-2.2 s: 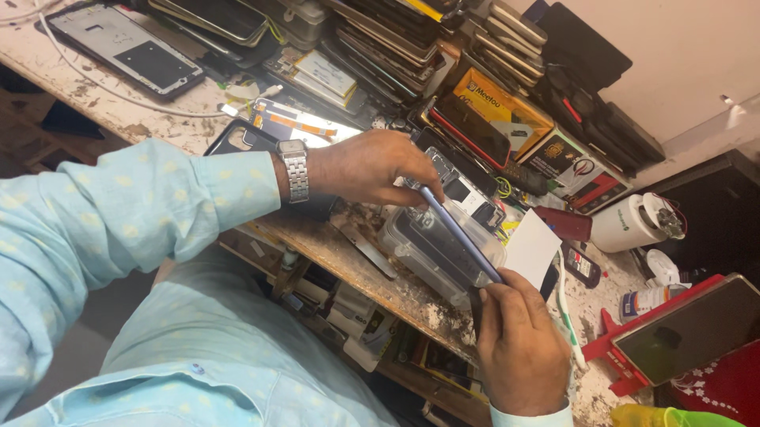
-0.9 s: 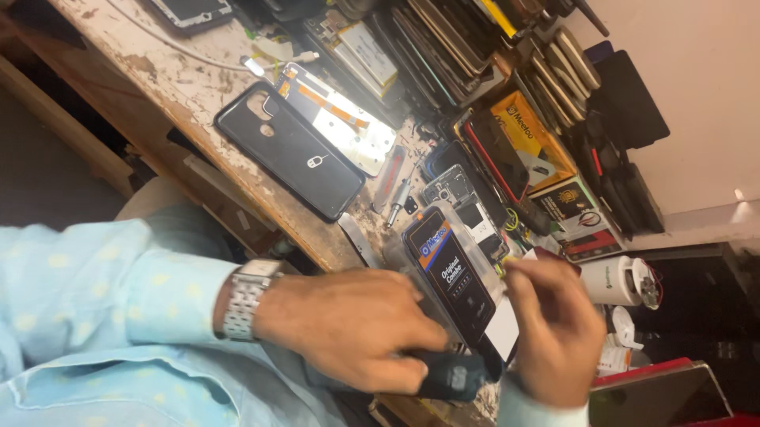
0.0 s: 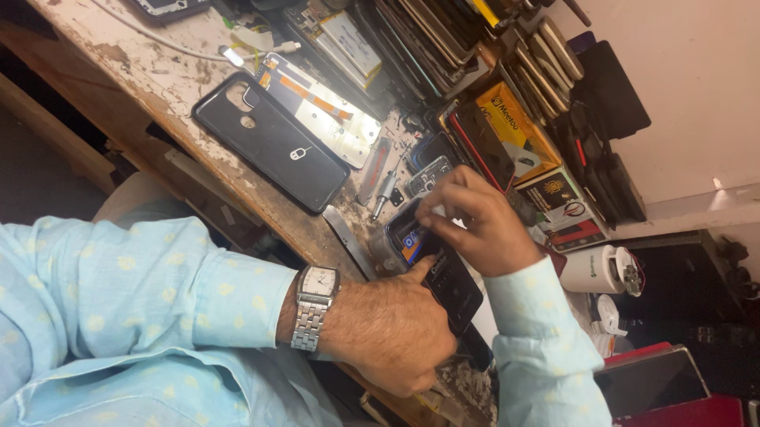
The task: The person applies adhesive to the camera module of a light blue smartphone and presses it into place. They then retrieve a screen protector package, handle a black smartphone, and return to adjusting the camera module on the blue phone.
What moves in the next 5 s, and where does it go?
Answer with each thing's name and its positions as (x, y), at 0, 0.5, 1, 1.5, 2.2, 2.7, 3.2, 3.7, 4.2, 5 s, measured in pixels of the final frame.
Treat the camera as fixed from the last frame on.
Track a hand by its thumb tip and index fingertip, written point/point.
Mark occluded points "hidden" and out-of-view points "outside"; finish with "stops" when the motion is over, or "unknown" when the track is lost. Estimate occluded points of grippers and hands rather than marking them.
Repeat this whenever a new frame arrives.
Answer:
clear film with blue and orange label: (432, 259) (447, 261) (482, 286) (511, 318) (545, 300) (526, 284) stops
black ESD anti-static backing sheet: hidden hidden hidden hidden outside (446, 282) (447, 300) (438, 329) (299, 250) (268, 250)
clear glass screen protector: hidden hidden hidden hidden hidden hidden hidden hidden (510, 321) (427, 267)
left hand: (427, 381)/(415, 359) (435, 399)/(424, 376) (445, 419)/(435, 393) outside/(436, 411) outside/(427, 425) (436, 265)/(451, 260) (425, 236)/(427, 250) (410, 271)/(405, 287) (281, 176)/(294, 188) (382, 180)/(388, 196)
right hand: (423, 226)/(422, 214) (472, 262)/(477, 258) (528, 297)/(535, 295) (571, 327)/(589, 331) (594, 282)/(598, 273) (456, 332)/(520, 296) (424, 351)/(502, 310) (408, 371)/(468, 321) (485, 352)/(538, 316) (437, 345)/(457, 308)

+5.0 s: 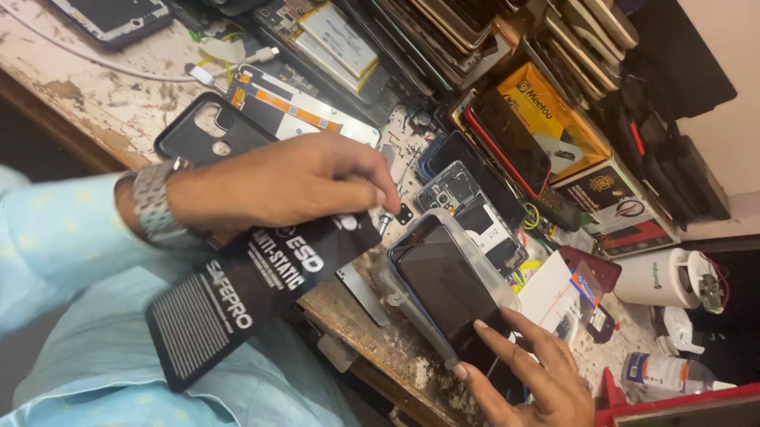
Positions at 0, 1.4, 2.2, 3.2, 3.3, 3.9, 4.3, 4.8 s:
black ESD anti-static backing sheet: (261, 285) (257, 258) (256, 258) (255, 258) (255, 258) (256, 257) (256, 257) (230, 245)
left hand: (382, 198)/(394, 213) (396, 239)/(382, 242) (393, 241)/(380, 241) (394, 241)/(384, 241) (394, 241)/(385, 241) (396, 242)/(386, 241) (395, 242)/(382, 240) (389, 238)/(373, 235)
right hand: (465, 370)/(486, 329) (450, 363)/(469, 317) (448, 365)/(467, 320) (449, 366)/(465, 322) (450, 365)/(466, 321) (453, 365)/(468, 321) (454, 364)/(470, 318) (443, 362)/(465, 315)

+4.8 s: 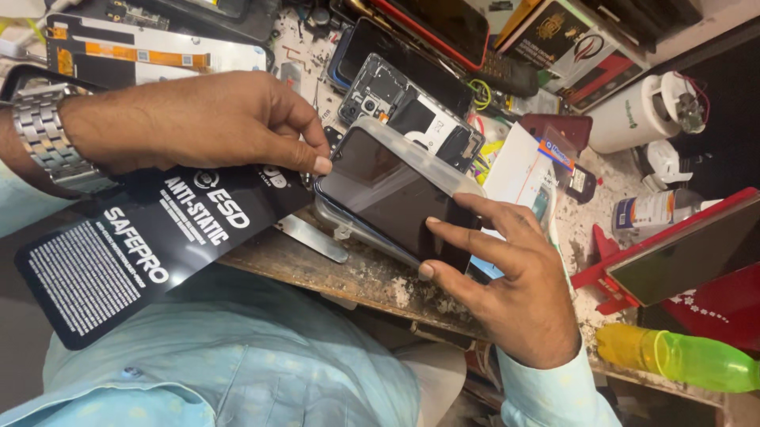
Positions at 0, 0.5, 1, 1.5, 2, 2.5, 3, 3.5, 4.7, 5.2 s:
light blue smartphone: (395, 199) (395, 199) (395, 199) (395, 199) (395, 199) (398, 205) (395, 200) (399, 202) (242, 159) (275, 178)
black ESD anti-static backing sheet: (160, 235) (159, 235) (163, 237) (164, 235) (216, 151) (219, 106) (211, 104) (207, 115) stops
left hand: (332, 170)/(319, 172) (331, 167)/(315, 169) (334, 169)/(325, 165) (327, 152)/(318, 152) (241, 50)/(240, 49) (166, 32)/outside (154, 22)/outside (201, 152)/(201, 111) (254, 201)/(248, 144) (280, 206)/(274, 166)
right hand: (426, 274)/(436, 222) (424, 275)/(435, 222) (421, 277)/(434, 219) (444, 295)/(540, 180) (424, 269)/(495, 165) (405, 252)/(465, 157) (397, 249)/(444, 152) (390, 249)/(455, 149) (540, 258)/(550, 237) (553, 206)/(552, 180)

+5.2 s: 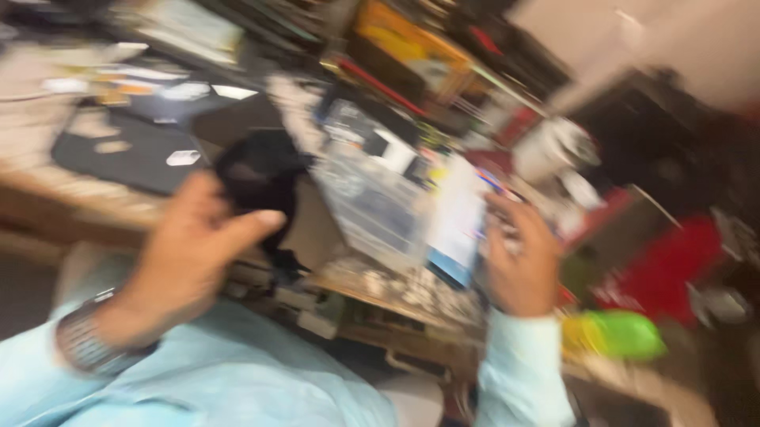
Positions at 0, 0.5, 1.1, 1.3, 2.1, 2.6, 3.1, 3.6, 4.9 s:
light blue smartphone: (268, 184) (324, 241) (324, 246) (325, 247) (314, 224) (315, 220) (319, 227) (318, 224) (294, 263)
left hand: (268, 217)/(263, 186) (314, 264)/(336, 211) (311, 273)/(333, 222) (307, 274)/(326, 220) (304, 247)/(322, 199) (306, 244)/(323, 196) (310, 250)/(325, 197) (314, 245)/(332, 192) (297, 269)/(318, 245)
right hand: (493, 219)/(489, 198) (326, 255)/(360, 180) (312, 234)/(331, 194) (327, 208)/(338, 184) (354, 251)/(364, 209) (363, 252)/(367, 208) (346, 226)/(364, 199) (363, 214)/(377, 187) (373, 196)/(356, 182)

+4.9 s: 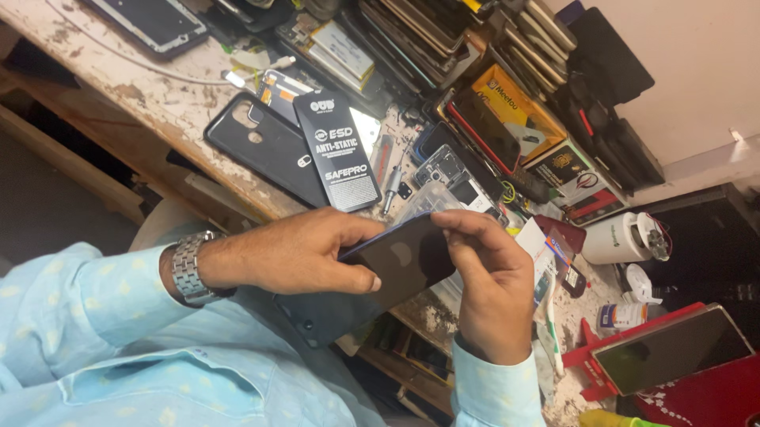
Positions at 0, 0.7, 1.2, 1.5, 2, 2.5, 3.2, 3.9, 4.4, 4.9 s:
light blue smartphone: (370, 280) (372, 273) (374, 273) (376, 271) (370, 267) (371, 265) (369, 263) (368, 263) (371, 278) (384, 177)
left hand: (369, 286)/(388, 268) (371, 284)/(384, 268) (376, 281)/(390, 265) (375, 281)/(384, 266) (375, 272)/(393, 254) (377, 269)/(403, 250) (373, 267)/(398, 250) (373, 268)/(404, 247) (376, 284)/(396, 265) (379, 179)/(387, 151)
right hand: (452, 238)/(441, 221) (458, 241)/(446, 218) (462, 240)/(449, 215) (463, 241)/(450, 215) (464, 240)/(466, 192) (473, 256)/(480, 211) (446, 251)/(462, 209) (447, 249)/(461, 210) (447, 198)/(439, 213) (400, 273)/(450, 226)

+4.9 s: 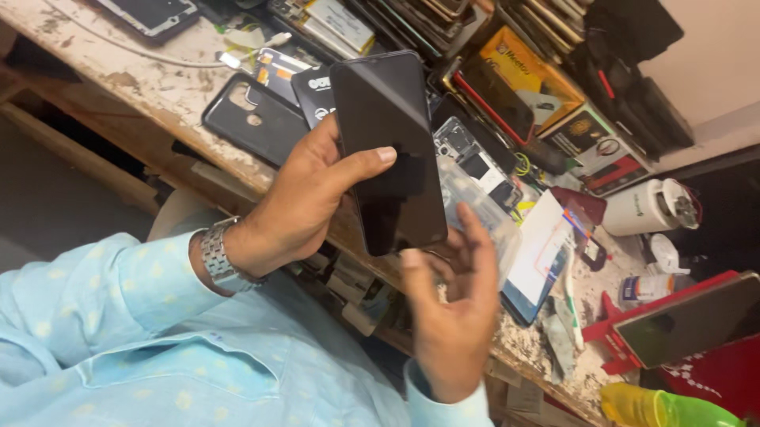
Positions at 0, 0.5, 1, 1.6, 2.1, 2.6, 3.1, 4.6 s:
light blue smartphone: (388, 154) (386, 154) (374, 155) (207, 73) (287, 155) (293, 204) (280, 217) (360, 274)
small black camera cover: (411, 167) (411, 167) (411, 167) (411, 167) (411, 167) (422, 156) (433, 147) (389, 221)
left hand: (383, 156)/(391, 127) (383, 162)/(390, 129) (375, 167)/(379, 133) (210, 84)/(215, 44) (277, 146)/(294, 117) (287, 183)/(313, 161) (277, 178)/(318, 174) (386, 246)/(392, 215)
right hand: (410, 253)/(460, 202) (433, 236)/(442, 205) (443, 232)/(431, 215) (516, 243)/(521, 232) (428, 165)/(430, 160) (424, 181)/(433, 168) (431, 174)/(437, 156) (413, 224)/(417, 214)

